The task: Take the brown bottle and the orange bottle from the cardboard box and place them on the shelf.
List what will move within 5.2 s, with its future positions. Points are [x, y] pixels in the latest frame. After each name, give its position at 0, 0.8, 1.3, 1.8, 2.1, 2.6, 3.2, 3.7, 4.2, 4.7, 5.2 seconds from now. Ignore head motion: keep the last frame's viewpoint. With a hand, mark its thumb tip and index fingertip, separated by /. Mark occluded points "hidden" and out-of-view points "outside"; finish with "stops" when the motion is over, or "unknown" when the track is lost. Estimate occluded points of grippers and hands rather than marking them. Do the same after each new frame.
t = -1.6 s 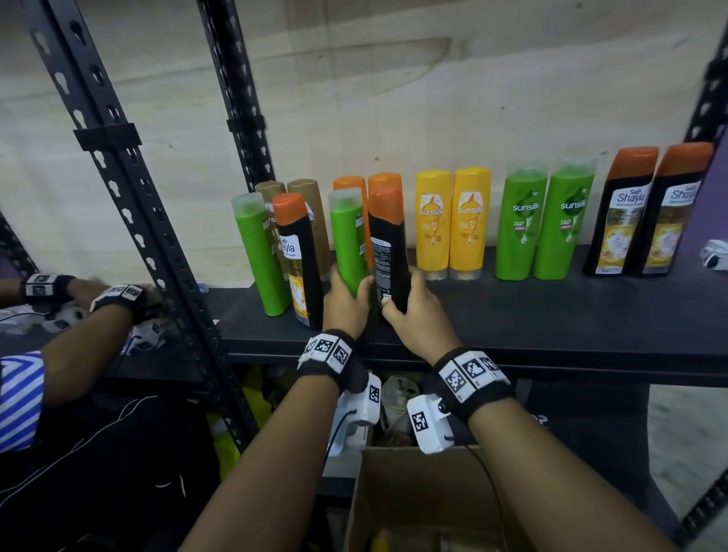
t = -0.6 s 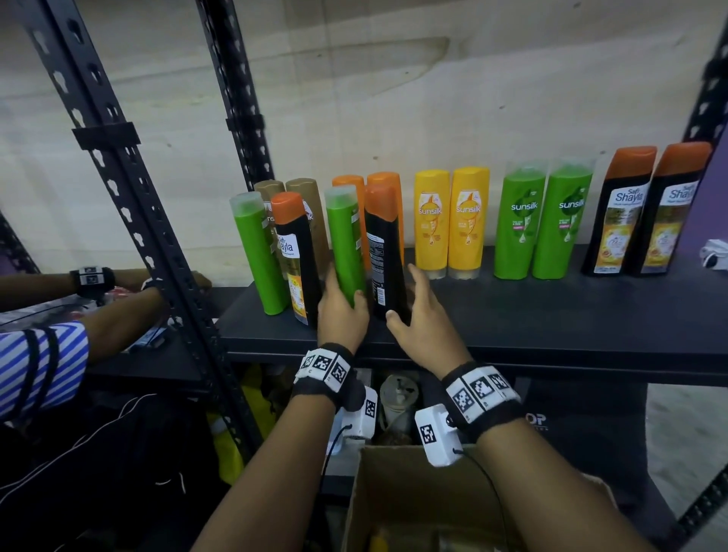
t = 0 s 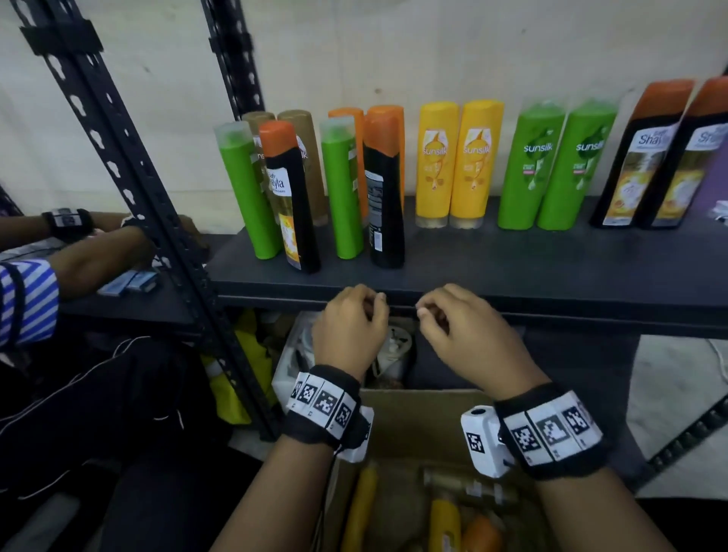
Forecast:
brown bottle: [469, 487] [469, 487] [469, 487] [482, 477] [481, 480] [473, 475] [441, 474] [431, 493] [422, 476] [432, 450] [422, 493]
orange bottle: [482, 535] [482, 535] [482, 535] [485, 511] [484, 513] [491, 518] [495, 522] [496, 495] [498, 484] [497, 477] [476, 513]
left hand: [380, 292]/[376, 303] [417, 454]/[401, 468] [431, 491]/[415, 489] [455, 486]/[454, 464] [464, 504]/[462, 472] [457, 502]/[449, 475] [437, 497]/[428, 474] [428, 511]/[423, 474] [435, 494]/[414, 469] [449, 455]/[441, 456] [437, 475]/[425, 476]
right hand: [422, 311]/[419, 309] [463, 455]/[467, 473] [479, 507]/[475, 522] outside [466, 545]/outside [475, 544]/outside [476, 527]/[478, 550] [483, 501]/[502, 486] [482, 496]/[501, 487] [482, 481]/[494, 483] [474, 477]/[475, 491]

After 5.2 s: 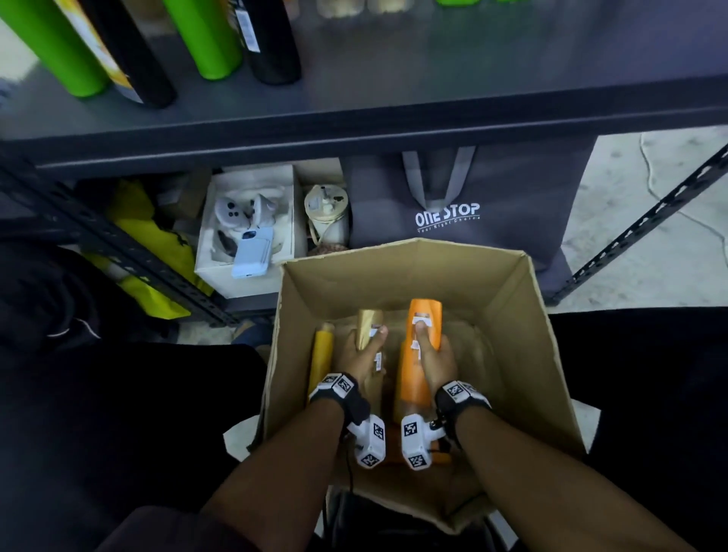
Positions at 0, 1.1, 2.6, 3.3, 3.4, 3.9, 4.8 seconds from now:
brown bottle: [371, 345] [366, 231] outside outside outside outside outside
orange bottle: [420, 353] [477, 217] outside outside outside outside outside
left hand: [385, 327]/[375, 329] [387, 198]/[378, 199] outside outside outside outside outside
right hand: [420, 321]/[422, 332] [486, 181]/[471, 190] outside outside outside outside [398, 17]/outside

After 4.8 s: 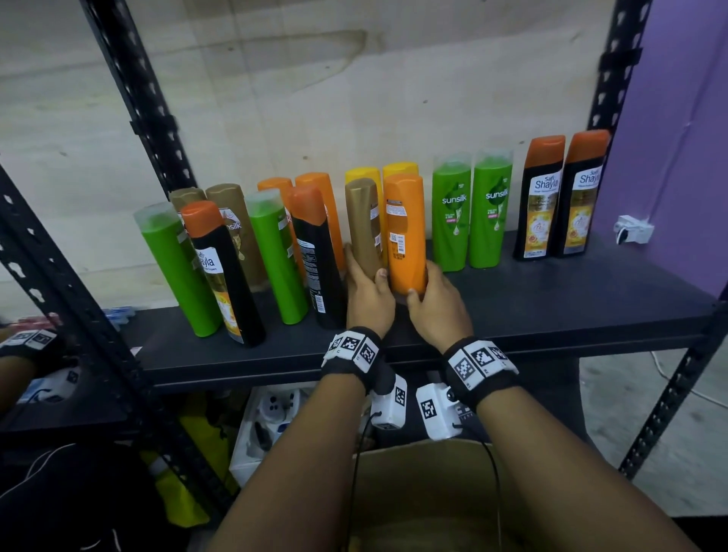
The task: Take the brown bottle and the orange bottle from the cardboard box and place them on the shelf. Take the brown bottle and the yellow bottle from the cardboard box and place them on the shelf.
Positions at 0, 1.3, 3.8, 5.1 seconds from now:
brown bottle: [365, 236] [371, 274] stops
orange bottle: [405, 237] [407, 275] stops
left hand: [381, 269]/[347, 244] [415, 436]/[408, 449] outside outside
right hand: [411, 289]/[423, 263] [457, 430]/[453, 435] outside outside

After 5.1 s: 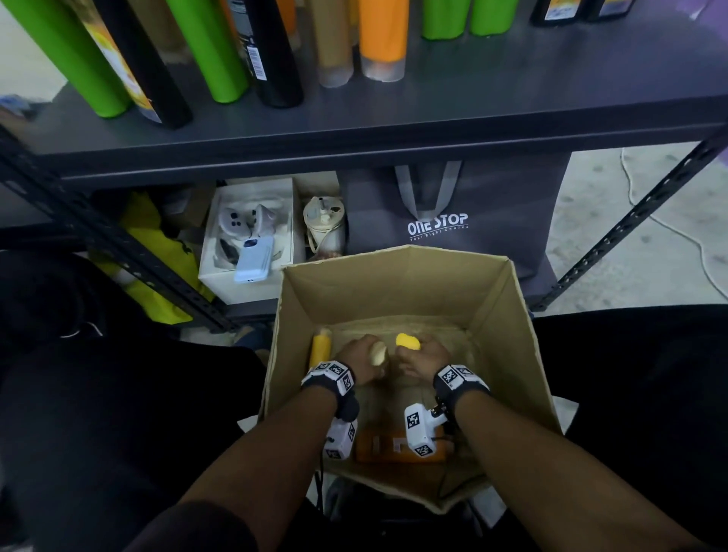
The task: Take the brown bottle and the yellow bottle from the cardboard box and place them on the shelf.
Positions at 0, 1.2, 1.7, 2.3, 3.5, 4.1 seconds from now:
brown bottle: [378, 355] [379, 352] [374, 356] [382, 325] [446, 47] outside
yellow bottle: [407, 344] [405, 343] [413, 352] [421, 331] [542, 87] outside
left hand: [383, 371]/[376, 339] [383, 375]/[380, 341] [391, 352]/[369, 333] [408, 308]/[390, 306] outside outside
right hand: [396, 351]/[405, 341] [400, 368]/[415, 336] [404, 347]/[415, 343] [410, 307]/[417, 307] [587, 18]/[577, 12] outside

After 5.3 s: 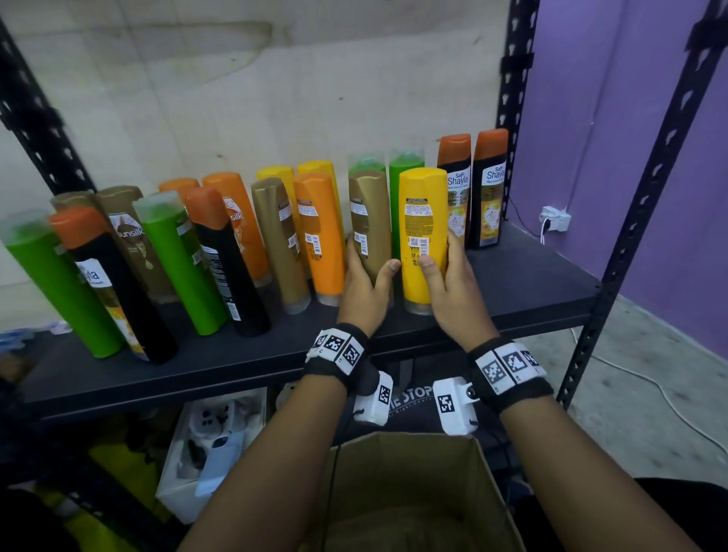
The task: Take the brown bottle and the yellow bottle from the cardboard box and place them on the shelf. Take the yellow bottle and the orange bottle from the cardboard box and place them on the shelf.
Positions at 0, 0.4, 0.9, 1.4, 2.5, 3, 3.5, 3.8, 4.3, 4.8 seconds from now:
brown bottle: [371, 231] [371, 223] [374, 227] [366, 320] stops
yellow bottle: [422, 239] [416, 222] [414, 221] [404, 306] stops
left hand: [392, 258]/[351, 233] [389, 276]/[350, 242] [389, 283]/[354, 241] [391, 295]/[385, 286] [333, 516]/[321, 525] outside outside outside outside outside
right hand: [425, 255]/[441, 227] [419, 271]/[431, 243] [419, 271]/[431, 252] [440, 288]/[437, 272] [384, 537]/[393, 542] outside outside outside outside outside

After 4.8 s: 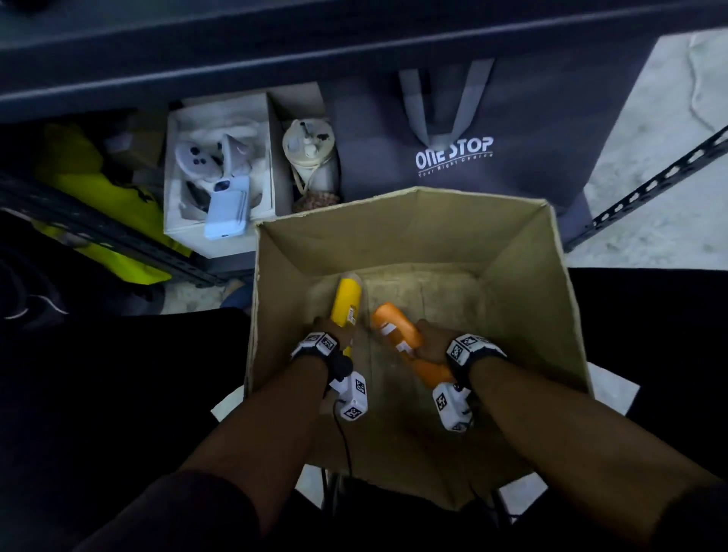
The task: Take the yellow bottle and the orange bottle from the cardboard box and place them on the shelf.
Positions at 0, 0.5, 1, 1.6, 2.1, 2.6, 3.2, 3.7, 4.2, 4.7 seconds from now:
yellow bottle: [346, 310] [352, 324] [359, 326] [370, 308] [392, 289] [428, 228] hidden hidden hidden hidden
orange bottle: [409, 345] [411, 330] [414, 329] [422, 312] [438, 285] [482, 204] outside hidden outside outside
left hand: [353, 329]/[320, 325] [360, 318]/[335, 311] [372, 334]/[350, 305] [377, 288]/[355, 278] [399, 228]/[395, 223] [414, 140]/[411, 138] outside unknown
right hand: [405, 351]/[418, 329] [404, 325]/[414, 311] [405, 327]/[422, 310] [415, 309]/[428, 298] [427, 269]/[435, 268] [476, 189]/[484, 181] outside unknown

